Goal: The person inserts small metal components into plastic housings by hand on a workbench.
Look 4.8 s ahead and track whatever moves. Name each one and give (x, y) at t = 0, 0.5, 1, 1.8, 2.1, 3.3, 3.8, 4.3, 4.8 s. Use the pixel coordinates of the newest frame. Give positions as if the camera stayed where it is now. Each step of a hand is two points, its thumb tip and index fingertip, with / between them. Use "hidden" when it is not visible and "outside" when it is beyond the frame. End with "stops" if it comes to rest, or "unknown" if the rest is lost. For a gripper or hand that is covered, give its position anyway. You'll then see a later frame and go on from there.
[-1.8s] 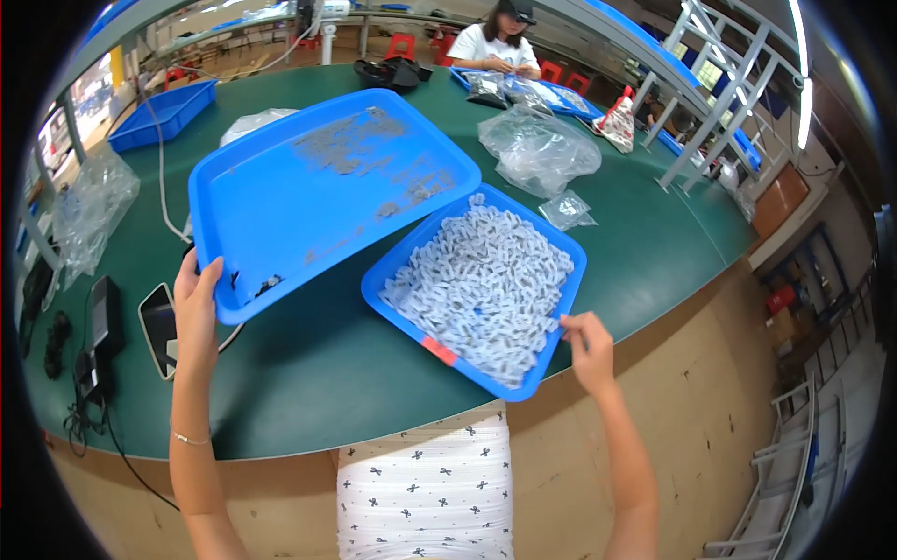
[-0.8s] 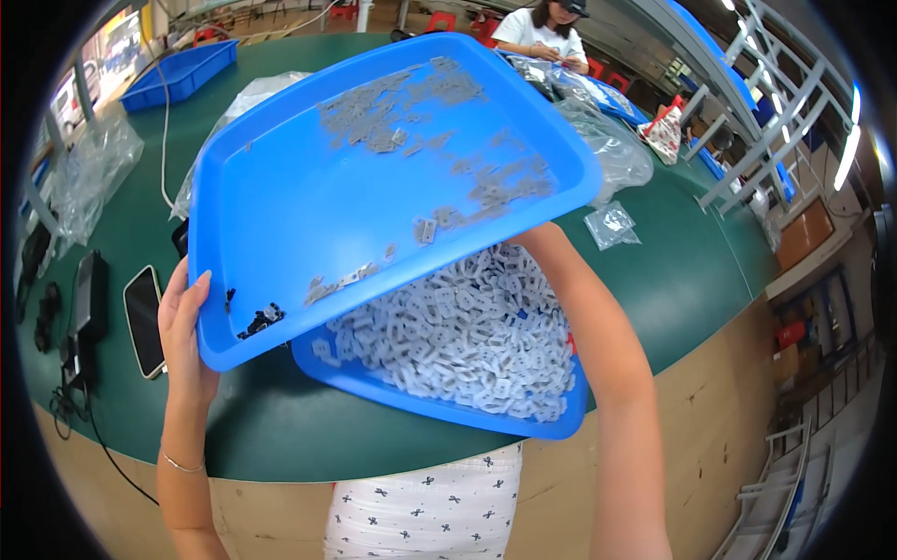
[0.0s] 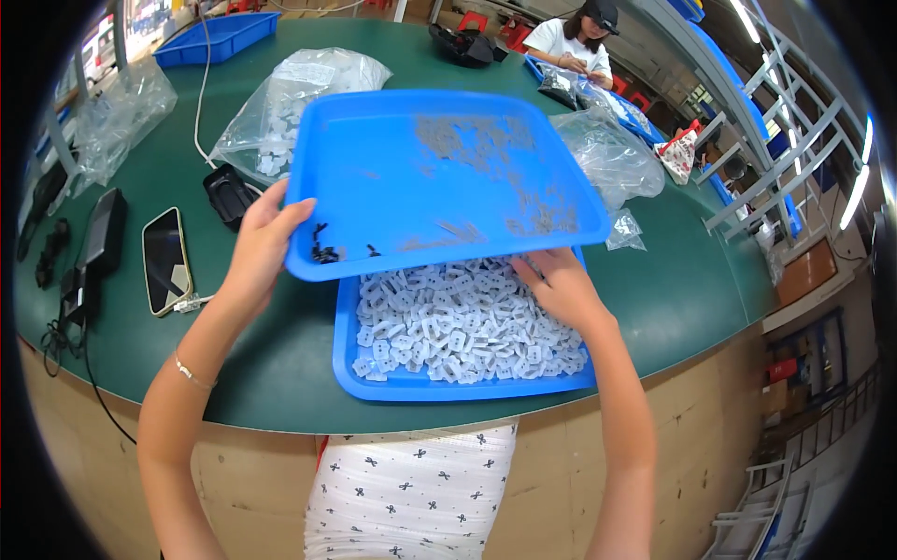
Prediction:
blue tray with small metal parts: (442, 179) (472, 210) (464, 209) stops
blue tray of white housings: (465, 319) (457, 343) stops
white plastic housing: hidden hidden (309, 221) (370, 299) (363, 274) (369, 268) (369, 274) (389, 277) (372, 276)
small black metal insert: hidden hidden hidden (396, 272) (387, 277) (372, 275) hidden hidden hidden
left hand: (312, 202)/(317, 183) (353, 197)/(346, 198) (303, 217)/(332, 210) (359, 308)/(365, 277) (350, 281)/(362, 272) (353, 295)/(358, 267) (349, 300)/(356, 273) (365, 310)/(366, 287) (356, 306)/(360, 287)
right hand: (520, 266)/(515, 244) (618, 301)/(608, 294) (377, 237)/(380, 228) (398, 270)/(401, 262) (390, 276)/(396, 267) (381, 270)/(385, 260) (371, 273)/(379, 262) (381, 267)/(384, 265) (370, 276)/(367, 272)

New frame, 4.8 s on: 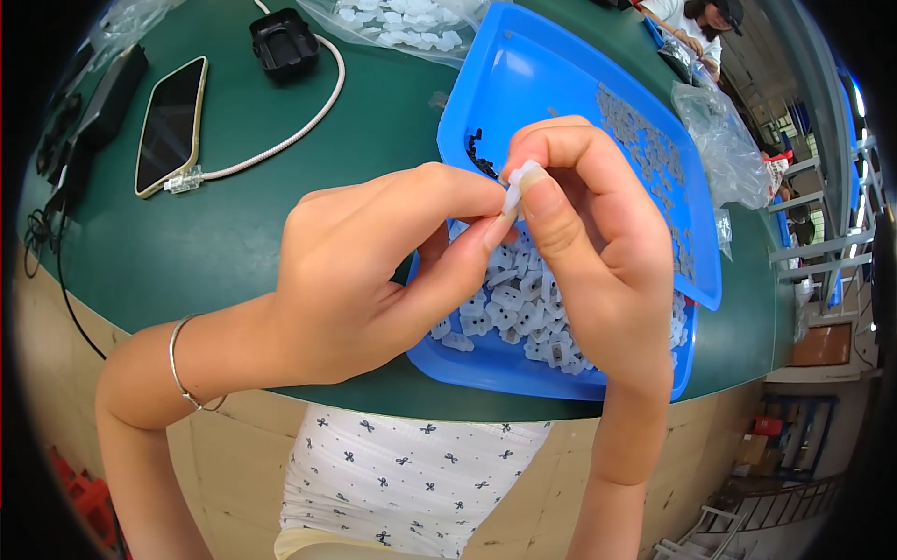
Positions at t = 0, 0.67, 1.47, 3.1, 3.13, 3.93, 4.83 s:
white plastic housing: (520, 185) (489, 210) (516, 259) (552, 267) (552, 270) hidden hidden
white plastic housing: hidden hidden (431, 248) hidden hidden (463, 137) (496, 174)
small black metal insert: hidden hidden (516, 265) (548, 268) (548, 272) hidden hidden
left hand: (469, 228)/(494, 197) (493, 241)/(471, 181) (511, 283)/(504, 243) (514, 282)/(516, 285) (514, 283)/(515, 288) (472, 152)/(497, 113) (476, 190)/(517, 159)
right hand: (521, 184)/(514, 176) (532, 187)/(521, 195) (673, 214)/(680, 213) (577, 278)/(555, 237) (576, 277)/(554, 235) (552, 219)/(543, 184) (549, 200)/(550, 179)

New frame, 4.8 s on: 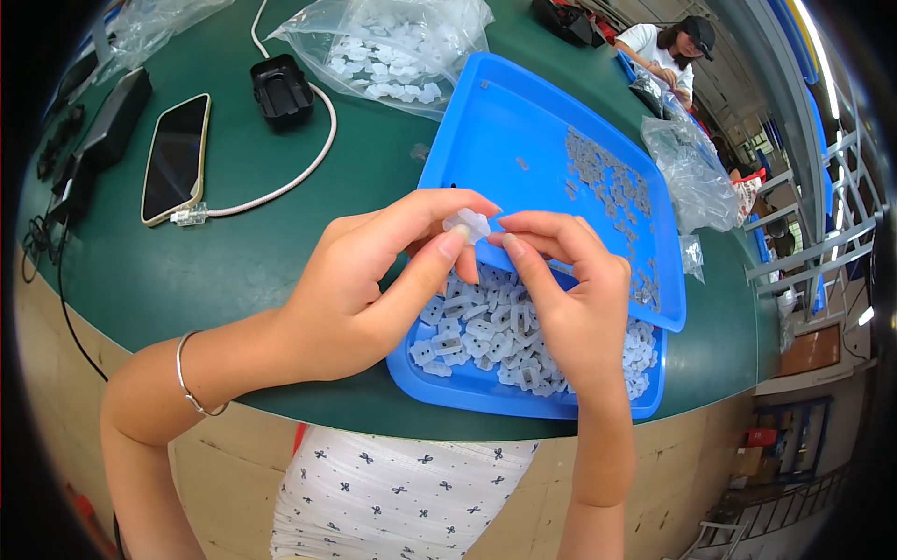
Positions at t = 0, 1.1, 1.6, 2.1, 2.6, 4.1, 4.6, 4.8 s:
white plastic housing: (467, 224) (491, 251) (496, 254) (495, 263) (487, 273) (489, 304) (494, 314) (500, 331)
small black metal insert: hidden (552, 240) (501, 260) (495, 270) hidden (491, 307) (497, 316) (499, 333)
left hand: (450, 238)/(485, 210) (466, 270)/(480, 242) (476, 285)/(478, 257) (469, 295)/(475, 265) (473, 299)/(469, 274) (464, 325)/(488, 292) (467, 331)/(490, 305) (469, 339)/(486, 326)
right hand: (515, 242)/(515, 224) (564, 241)/(561, 224) (510, 256)/(524, 246) (496, 266)/(511, 251) (493, 273)/(505, 263) (529, 304)/(525, 266) (523, 314)/(524, 282) (521, 329)/(527, 297)

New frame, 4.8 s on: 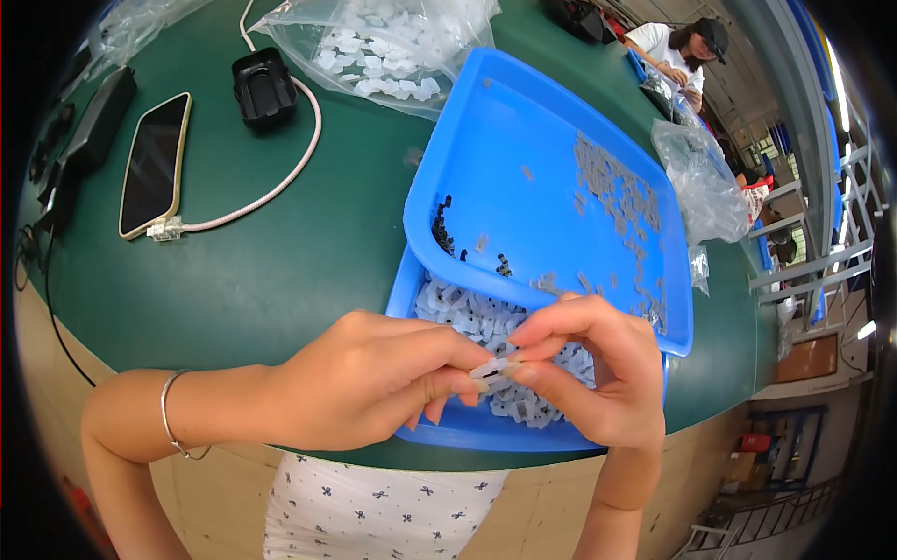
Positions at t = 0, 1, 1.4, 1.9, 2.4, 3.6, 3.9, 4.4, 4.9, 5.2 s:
white plastic housing: (493, 371) (500, 403) (485, 428) hidden hidden hidden hidden hidden hidden hidden
small black metal insert: (492, 374) (500, 406) hidden hidden hidden hidden hidden hidden hidden hidden
left hand: (459, 378)/(478, 364) (471, 406)/(481, 411) (458, 432)/(461, 426) (437, 328)/(458, 300) (414, 322)/(424, 314) (385, 238)/(396, 188) (359, 122)/(348, 85) (401, 65)/(392, 38) (393, 35)/(378, 28) outside
right hand: (517, 369)/(525, 336) (509, 414)/(518, 385) (550, 264)/(547, 250) (483, 244)/(495, 234) (530, 262)/(530, 258) (478, 279)/(462, 260) (457, 278)/(450, 251) (423, 273)/(421, 264) (417, 271)/(417, 266) (429, 290)/(431, 282)

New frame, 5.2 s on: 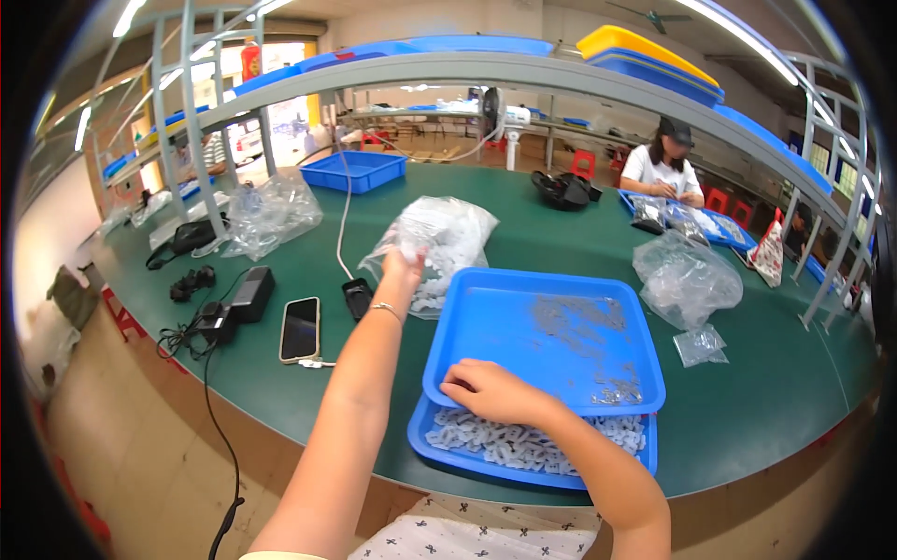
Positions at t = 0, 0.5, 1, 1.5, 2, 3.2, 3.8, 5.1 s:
handful of white plastic housings: (409, 252) (410, 313) (399, 352) (410, 370) (407, 371) (408, 379) (408, 386) (405, 389)
white plastic housing: hidden hidden hidden (436, 350) (448, 361) (451, 354) (452, 358) (443, 365)
left hand: (388, 238)/(405, 237) (410, 293)/(421, 303) (410, 322)/(419, 338) (432, 347)/(453, 362) (439, 362)/(450, 376) (437, 364)/(453, 365) (437, 371)/(451, 364) (438, 383)/(442, 386)
right hand: (442, 390)/(449, 392) (443, 389)/(452, 394) (458, 373)/(462, 378) (501, 386)/(503, 379) (469, 350)/(471, 347) (451, 364)/(456, 360) (451, 357)/(458, 350) (455, 368)/(450, 366)

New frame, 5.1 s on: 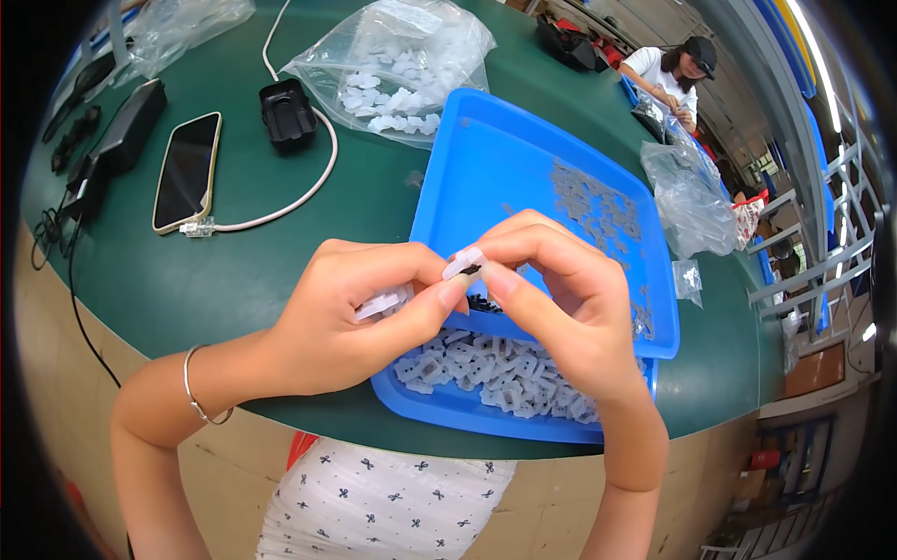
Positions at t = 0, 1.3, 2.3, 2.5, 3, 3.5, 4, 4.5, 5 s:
handful of white plastic housings: (383, 302) (397, 312) (387, 314) (393, 289) (394, 282) (399, 304) (407, 342) (406, 341) (348, 225)
white plastic housing: (465, 263) (475, 276) (483, 285) (472, 264) (471, 264) (476, 277) (482, 300) (474, 289) (470, 298)
small black metal insert: (471, 269) (479, 280) (485, 286) (476, 265) (477, 265) (477, 281) (483, 304) hidden hidden
left hand: (453, 299)/(455, 300) (452, 304)/(457, 303) (464, 305)/(459, 307) (464, 290)/(457, 303) (467, 278)/(450, 314) (461, 295)/(450, 312) (463, 326)/(438, 335) (469, 321)/(446, 315) (366, 163)/(403, 186)
right hand: (496, 279)/(483, 271) (484, 291)/(483, 276) (569, 238)/(561, 223) (527, 269)/(529, 258) (518, 245)/(520, 231) (510, 272)/(517, 260) (493, 290)/(508, 277) (482, 287)/(493, 283) (488, 282)/(493, 268)

